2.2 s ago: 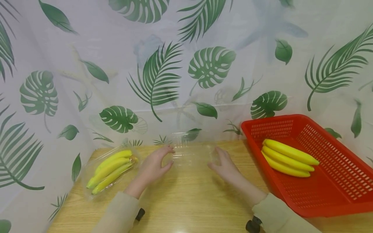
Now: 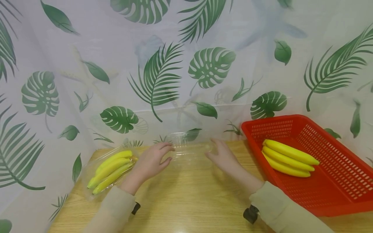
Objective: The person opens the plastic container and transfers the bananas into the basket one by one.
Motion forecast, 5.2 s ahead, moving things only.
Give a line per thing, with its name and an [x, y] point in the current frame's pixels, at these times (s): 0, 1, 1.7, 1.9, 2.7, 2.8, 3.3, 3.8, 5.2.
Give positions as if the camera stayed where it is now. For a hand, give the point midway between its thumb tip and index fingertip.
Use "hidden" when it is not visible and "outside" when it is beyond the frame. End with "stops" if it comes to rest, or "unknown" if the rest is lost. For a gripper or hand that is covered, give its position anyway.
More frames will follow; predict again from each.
right hand: [213, 142] [199, 141] [185, 142] [181, 143] [165, 148] [164, 149] [159, 153] [158, 155] [145, 162]

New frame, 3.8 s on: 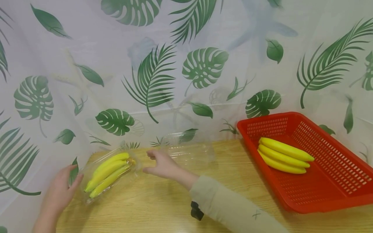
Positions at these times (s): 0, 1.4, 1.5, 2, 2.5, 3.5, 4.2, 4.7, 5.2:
clear plastic container with bananas: [109, 174] [111, 178] [111, 179] [113, 184] [115, 187] [121, 192] [128, 195] [131, 196] [134, 198]
left hand: [95, 165] [105, 170] [106, 171] [105, 175] [106, 178] [114, 192] [120, 196] [125, 196] [127, 197]
right hand: [154, 157] [141, 164] [141, 165] [144, 167] [147, 170] [155, 177] [163, 182] [167, 184] [170, 188]

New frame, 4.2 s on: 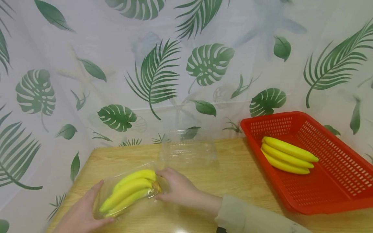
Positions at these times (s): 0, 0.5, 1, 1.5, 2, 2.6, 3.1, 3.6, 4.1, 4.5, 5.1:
clear plastic container with bananas: [130, 192] [133, 194] [136, 195] [140, 197] [147, 196] [159, 193] [172, 190] [182, 186] [187, 185] [192, 185] [196, 184]
left hand: [122, 192] [126, 193] [129, 193] [132, 195] [138, 193] [150, 188] [161, 184] [169, 181] [174, 180] [178, 179] [183, 178]
right hand: [164, 180] [169, 182] [172, 186] [175, 189] [180, 189] [192, 187] [203, 184] [211, 182] [216, 181] [221, 180] [225, 179]

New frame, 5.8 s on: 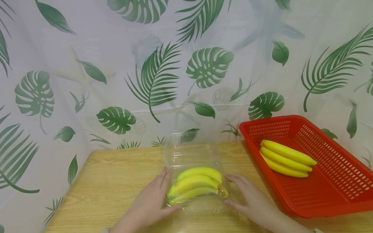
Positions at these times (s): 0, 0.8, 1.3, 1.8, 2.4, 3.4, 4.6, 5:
left hand: [183, 181] [184, 173] [199, 176] [212, 179] [224, 187] [231, 192] [234, 193] [235, 193]
right hand: [226, 181] [231, 180] [234, 181] [238, 183] [240, 189] [236, 197] [234, 199] [234, 199]

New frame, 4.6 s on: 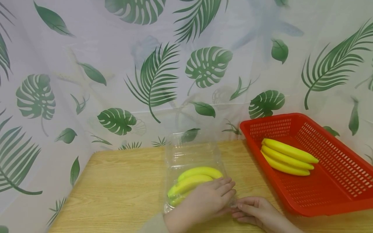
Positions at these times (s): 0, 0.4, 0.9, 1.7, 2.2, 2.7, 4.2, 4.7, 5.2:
left hand: [235, 192] [236, 192] [236, 193] [236, 193] [237, 194] [236, 195] [237, 195] [233, 194] [227, 193]
right hand: [235, 198] [235, 198] [235, 199] [235, 200] [235, 200] [235, 200] [236, 200] [234, 205] [231, 208]

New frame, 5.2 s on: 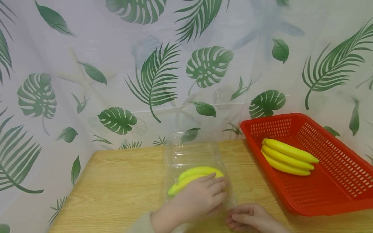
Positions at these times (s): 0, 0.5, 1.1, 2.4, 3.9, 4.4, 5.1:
left hand: [227, 192] [219, 187] [205, 185] [187, 184] [176, 197] stops
right hand: [231, 208] [225, 210] [218, 214] [198, 212] [182, 209] [182, 205] [180, 204]

